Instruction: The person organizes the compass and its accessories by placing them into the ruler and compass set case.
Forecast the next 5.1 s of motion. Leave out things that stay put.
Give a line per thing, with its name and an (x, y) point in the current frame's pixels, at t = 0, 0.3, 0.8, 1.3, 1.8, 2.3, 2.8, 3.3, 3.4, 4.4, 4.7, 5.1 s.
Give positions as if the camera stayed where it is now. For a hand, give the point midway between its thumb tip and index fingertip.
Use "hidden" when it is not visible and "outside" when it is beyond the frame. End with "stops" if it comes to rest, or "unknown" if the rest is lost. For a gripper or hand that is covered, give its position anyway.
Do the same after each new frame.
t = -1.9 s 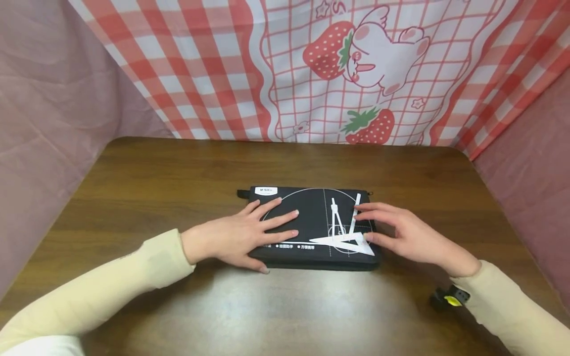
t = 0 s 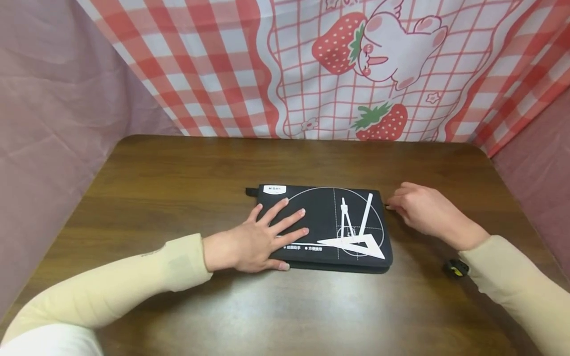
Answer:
right hand: (393, 209) (394, 220) (398, 239) (400, 263) (383, 279) (353, 275) (319, 272) (329, 274) (337, 272) (345, 265) stops

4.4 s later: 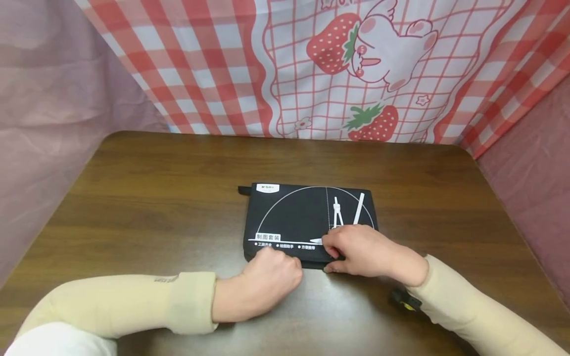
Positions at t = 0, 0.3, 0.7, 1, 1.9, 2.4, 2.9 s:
left hand: (290, 269) (293, 267) (282, 269) (269, 267) (234, 242) (244, 214) (253, 189)

